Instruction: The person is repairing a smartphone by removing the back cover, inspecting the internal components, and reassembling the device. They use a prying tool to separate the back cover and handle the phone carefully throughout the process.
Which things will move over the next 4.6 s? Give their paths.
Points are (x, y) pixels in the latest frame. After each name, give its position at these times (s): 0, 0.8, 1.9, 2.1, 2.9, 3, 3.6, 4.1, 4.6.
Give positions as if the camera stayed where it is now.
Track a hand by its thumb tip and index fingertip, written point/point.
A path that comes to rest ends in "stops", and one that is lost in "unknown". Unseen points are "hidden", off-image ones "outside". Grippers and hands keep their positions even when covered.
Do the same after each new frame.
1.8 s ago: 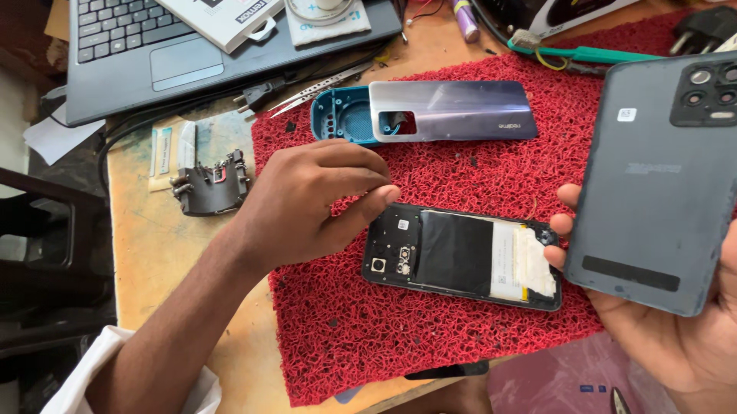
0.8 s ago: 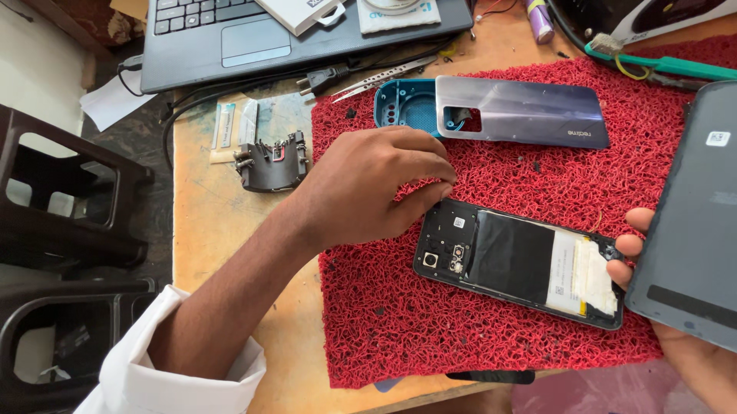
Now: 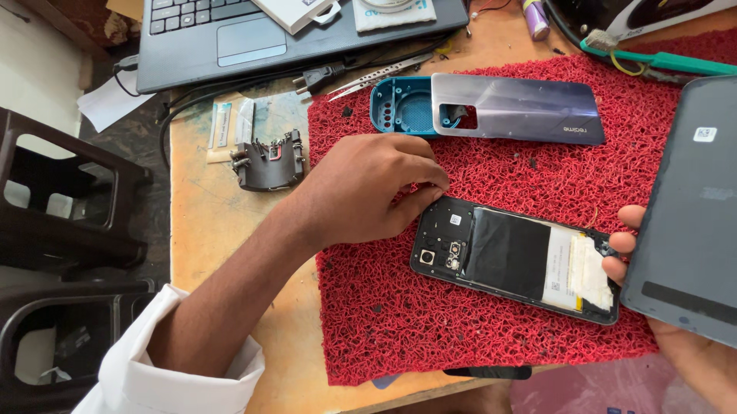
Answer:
black smartphone body: (515, 260) (517, 260) (478, 275) (478, 275) (478, 275) (478, 275) (479, 265) (477, 248) (479, 252)
dark grey phone back cover: (697, 209) (695, 210) (586, 276) (583, 255) (514, 265) (512, 266) (495, 266) (490, 252) (491, 257)
left hand: (433, 195)/(440, 188) (474, 300)/(469, 233) (432, 191)/(424, 179) (425, 180)/(430, 160) (434, 180)/(444, 172) (434, 187)/(443, 180) (437, 216)/(443, 202) (440, 230)/(452, 197) (405, 276)/(462, 200)
right hand: (705, 230)/(650, 206) (704, 233)/(655, 211) (597, 333)/(601, 255) (591, 312)/(607, 234) (524, 310)/(523, 247) (521, 310)/(518, 248) (522, 315)/(509, 258) (516, 305)/(506, 256) (517, 312)/(498, 267)

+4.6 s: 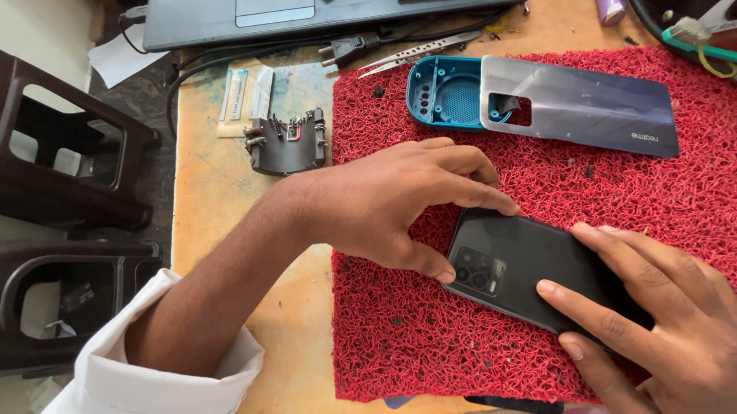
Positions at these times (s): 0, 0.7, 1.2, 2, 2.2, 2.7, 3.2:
black smartphone body: (544, 276) (542, 280) (550, 275) (584, 273) (595, 275) (601, 271) (601, 270)
dark grey phone back cover: (544, 275) (543, 279) (545, 275) (573, 276) (582, 276) (585, 269) (583, 269)
left hand: (442, 286)/(518, 208) (442, 288)/(517, 213) (443, 284)/(521, 215) (493, 308)/(544, 223) (498, 302)/(554, 250) (536, 313)/(561, 280) (523, 310)/(558, 285)
right hand: (562, 337)/(548, 286) (551, 337)/(548, 285) (534, 331)/(546, 289) (622, 341)/(607, 278) (649, 340)/(636, 282) (655, 330)/(639, 272) (681, 335)/(651, 287)

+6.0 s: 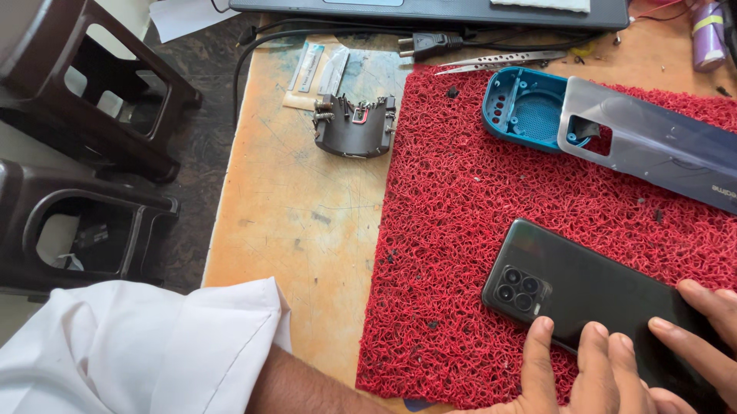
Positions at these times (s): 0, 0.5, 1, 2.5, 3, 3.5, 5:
black smartphone body: (605, 314) (607, 315) (581, 307) (564, 310) (565, 320) (567, 332) (630, 333)
dark grey phone back cover: (605, 312) (607, 312) (581, 305) (565, 309) (566, 318) (567, 330) (631, 333)
left hand: (599, 376)/(628, 362) (596, 359)/(620, 356) (610, 346)/(605, 342) unknown

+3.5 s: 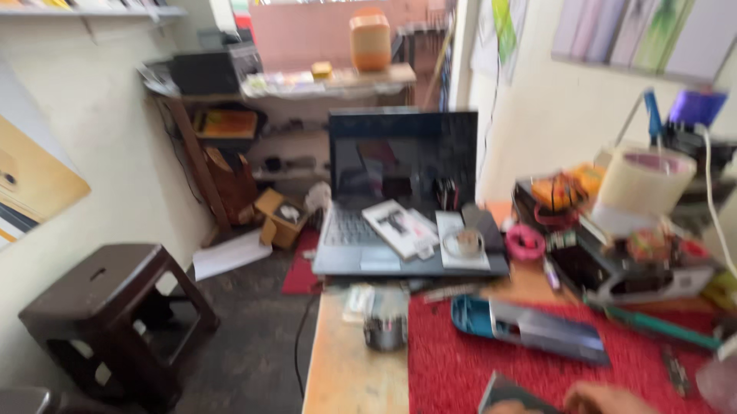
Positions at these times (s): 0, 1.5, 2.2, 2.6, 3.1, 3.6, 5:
black smartphone body: (524, 402) (539, 377) (549, 377) (539, 380) (541, 378) (540, 375) (516, 341)
dark grey phone back cover: (524, 401) (539, 376) (549, 377) (540, 379) (541, 377) (540, 375) (516, 341)
left hand: outside/(564, 406) outside outside/(555, 381) outside/(545, 375) outside/(547, 373) outside/(547, 372) (524, 368)/(529, 342)
right hand: outside outside outside/(569, 384) outside outside outside (560, 334)/(560, 328)

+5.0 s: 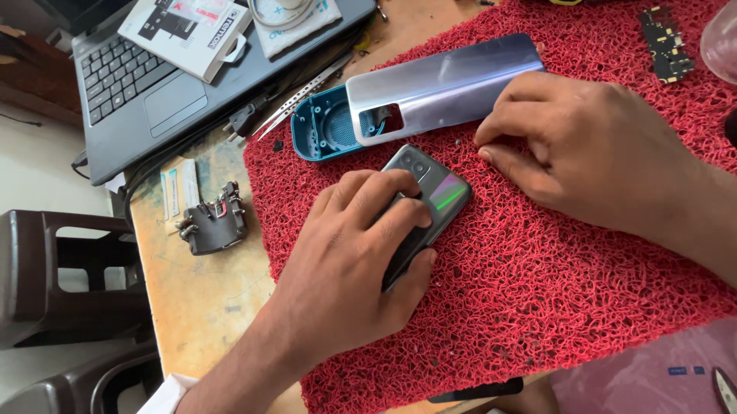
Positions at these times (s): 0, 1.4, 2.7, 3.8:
black smartphone body: (403, 224) (401, 219) (384, 243) (358, 264)
dark grey phone back cover: (403, 223) (401, 218) (384, 242) (357, 263)
left hand: (424, 262)/(423, 216) (398, 280)/(395, 234) (387, 352)/(374, 303) (341, 370)/(331, 327)
right hand: (487, 158)/(488, 144) (445, 241)/(461, 204) (435, 308)/(408, 277) (415, 323)/(374, 295)

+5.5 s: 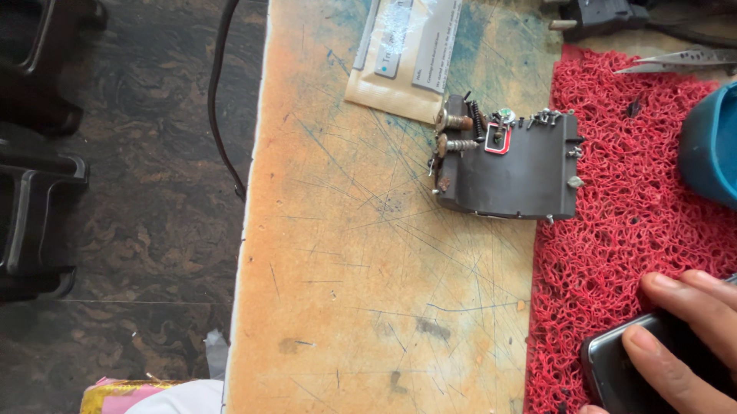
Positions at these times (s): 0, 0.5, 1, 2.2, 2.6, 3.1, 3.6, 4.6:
black smartphone body: hidden (676, 351) (691, 360) outside (547, 339) (658, 326) outside (731, 392)
dark grey phone back cover: hidden (676, 351) (691, 360) outside (547, 337) (658, 325) outside (732, 389)

